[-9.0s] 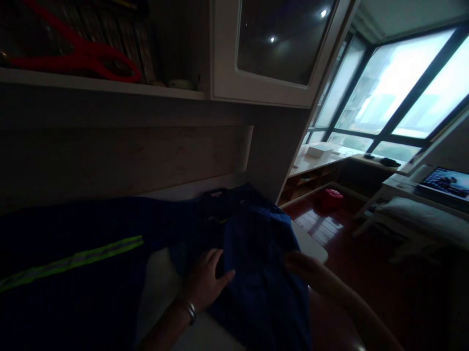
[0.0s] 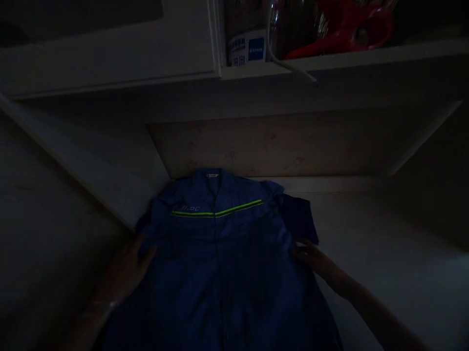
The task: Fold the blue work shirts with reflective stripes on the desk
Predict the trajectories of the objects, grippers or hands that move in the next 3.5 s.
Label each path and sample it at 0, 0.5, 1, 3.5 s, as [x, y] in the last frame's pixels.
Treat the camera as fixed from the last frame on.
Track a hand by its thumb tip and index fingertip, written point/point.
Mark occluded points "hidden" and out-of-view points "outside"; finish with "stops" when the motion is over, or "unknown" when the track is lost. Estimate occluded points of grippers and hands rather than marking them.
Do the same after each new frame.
light blue work shirt with thin reflective stripe: [218, 263] [221, 299] [216, 270] [341, 302]
right hand: [292, 246]/[291, 236] [322, 318]/[310, 267] [331, 299]/[316, 289] [371, 230]/[362, 220]

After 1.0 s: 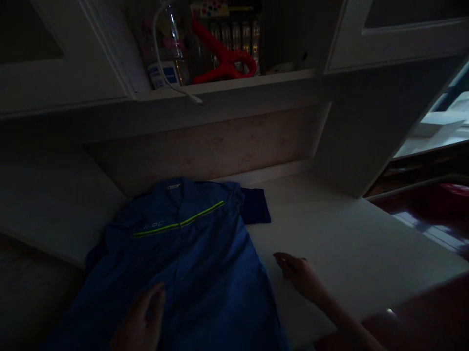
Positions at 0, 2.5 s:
light blue work shirt with thin reflective stripe: [183, 273] [287, 260]
left hand: [168, 290]/[168, 282] [261, 209]/[257, 204]
right hand: [278, 259]/[271, 258] [300, 199]/[296, 194]

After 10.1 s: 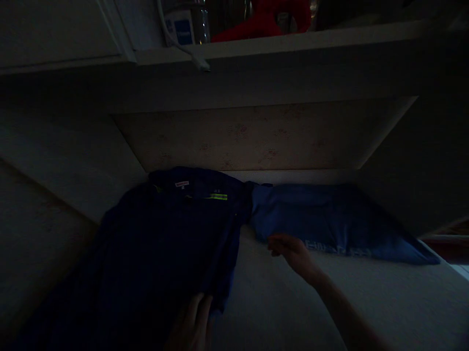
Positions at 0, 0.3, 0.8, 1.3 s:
navy work shirt with thin reflective stripe: [161, 258] [152, 264] [164, 257] [248, 312]
left hand: [203, 317]/[210, 298] [175, 308]/[185, 298] unknown
right hand: [270, 241]/[266, 242] [229, 240]/[230, 231] [222, 200]/[227, 179] [345, 242]/[356, 225]

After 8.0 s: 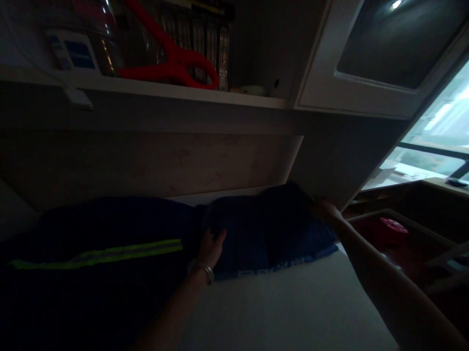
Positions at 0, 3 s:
navy work shirt with thin reflective stripe: [264, 229] [295, 236]
navy work shirt with wide reflective stripe: [95, 283] [156, 333]
right hand: [304, 204]/[309, 199] [222, 305]/[216, 288]

